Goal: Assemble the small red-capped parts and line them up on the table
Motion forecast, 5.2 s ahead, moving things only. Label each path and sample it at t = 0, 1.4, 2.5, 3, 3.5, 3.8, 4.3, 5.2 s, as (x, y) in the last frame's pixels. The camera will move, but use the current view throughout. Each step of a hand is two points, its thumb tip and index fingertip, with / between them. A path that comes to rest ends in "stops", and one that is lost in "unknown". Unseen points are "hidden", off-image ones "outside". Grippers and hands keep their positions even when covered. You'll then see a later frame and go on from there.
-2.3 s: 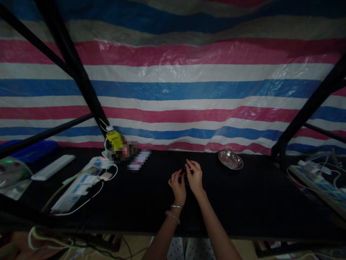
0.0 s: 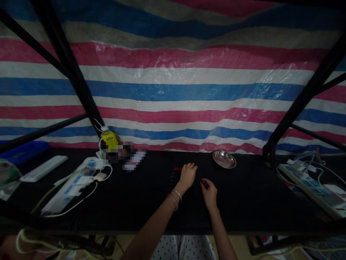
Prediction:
left hand: (194, 171)/(198, 168) (189, 180)/(191, 178) (181, 175)/(178, 172) (182, 175)/(179, 172) (180, 171)/(179, 167) (176, 167)/(176, 163) (174, 169)/(174, 168) (175, 165)/(174, 164)
right hand: (202, 182)/(201, 180) (193, 175)/(190, 174) (186, 173)/(184, 172) (184, 175)/(183, 174) (179, 182)/(177, 169) (180, 179)/(176, 172) (192, 167)/(194, 165) (193, 158)/(197, 156)

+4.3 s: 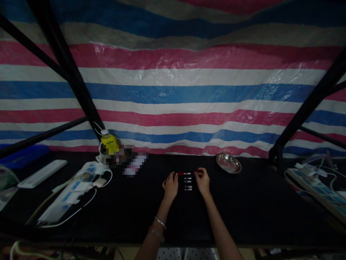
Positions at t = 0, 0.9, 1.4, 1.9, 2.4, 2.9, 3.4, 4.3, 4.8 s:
red-capped pen: (184, 174) (186, 169) (186, 169) (183, 167) (187, 167) (183, 168) (182, 172) (184, 174) (187, 174)
left hand: (176, 174)/(177, 173) (178, 170)/(176, 168) (181, 172)/(180, 171) (176, 172)/(176, 171) (176, 170)/(180, 171) (176, 167)/(176, 168) (177, 168)/(176, 171) (176, 171)/(176, 170) (193, 187)/(190, 174)
right hand: (195, 171)/(198, 170) (197, 163)/(201, 161) (192, 163)/(192, 161) (189, 164)/(189, 159) (191, 162)/(190, 159) (190, 168)/(190, 167) (189, 172)/(189, 171) (193, 172)/(192, 168) (198, 175)/(198, 169)

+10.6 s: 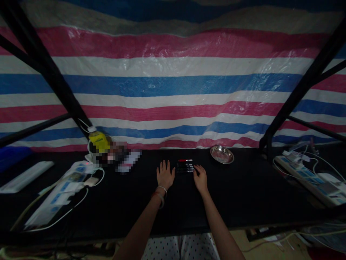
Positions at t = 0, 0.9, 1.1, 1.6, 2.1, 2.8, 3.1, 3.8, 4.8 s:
left hand: (174, 168)/(169, 161) (174, 168)/(169, 161) (173, 168)/(167, 161) (172, 167)/(167, 158) (182, 176)/(184, 169) (182, 175)/(183, 170) (179, 174)/(183, 170) (178, 176)/(183, 173) (178, 173)/(180, 173)
right hand: (195, 170)/(193, 166) (190, 173)/(190, 170) (189, 174)/(189, 172) (199, 166)/(198, 166) (188, 173)/(188, 172) (200, 170)/(198, 166) (192, 172)/(189, 172) (191, 171)/(189, 173) (189, 174)/(189, 173)

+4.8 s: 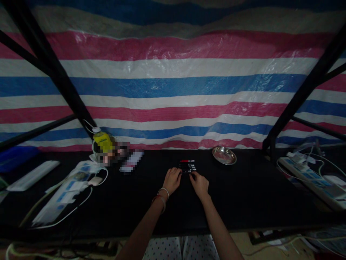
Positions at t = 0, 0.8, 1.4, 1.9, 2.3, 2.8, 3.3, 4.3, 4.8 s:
left hand: (180, 174)/(183, 173) (182, 175)/(184, 173) (183, 176)/(186, 176) (183, 175)/(185, 172) (181, 172)/(180, 164) (180, 171)/(177, 162) (183, 173)/(182, 164) (181, 172)/(181, 167) (182, 173)/(182, 168)
right hand: (191, 175)/(191, 173) (203, 165)/(203, 165) (203, 165)/(202, 163) (195, 170)/(194, 168) (195, 169)/(194, 168) (203, 165)/(203, 165) (193, 171)/(193, 170) (201, 167)/(200, 165) (204, 166)/(204, 166)

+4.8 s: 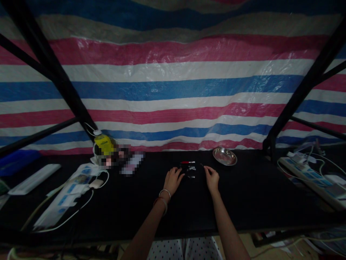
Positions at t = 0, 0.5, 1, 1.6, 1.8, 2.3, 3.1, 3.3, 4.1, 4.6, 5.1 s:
right hand: (205, 168)/(204, 167) (202, 170)/(201, 167) (203, 170)/(201, 167) (197, 172)/(196, 169) (196, 172)/(196, 169) (195, 170)/(194, 168) (203, 164)/(202, 164) (201, 166)/(199, 166) (198, 167)/(194, 163) (206, 166)/(204, 164) (201, 169)/(200, 167)

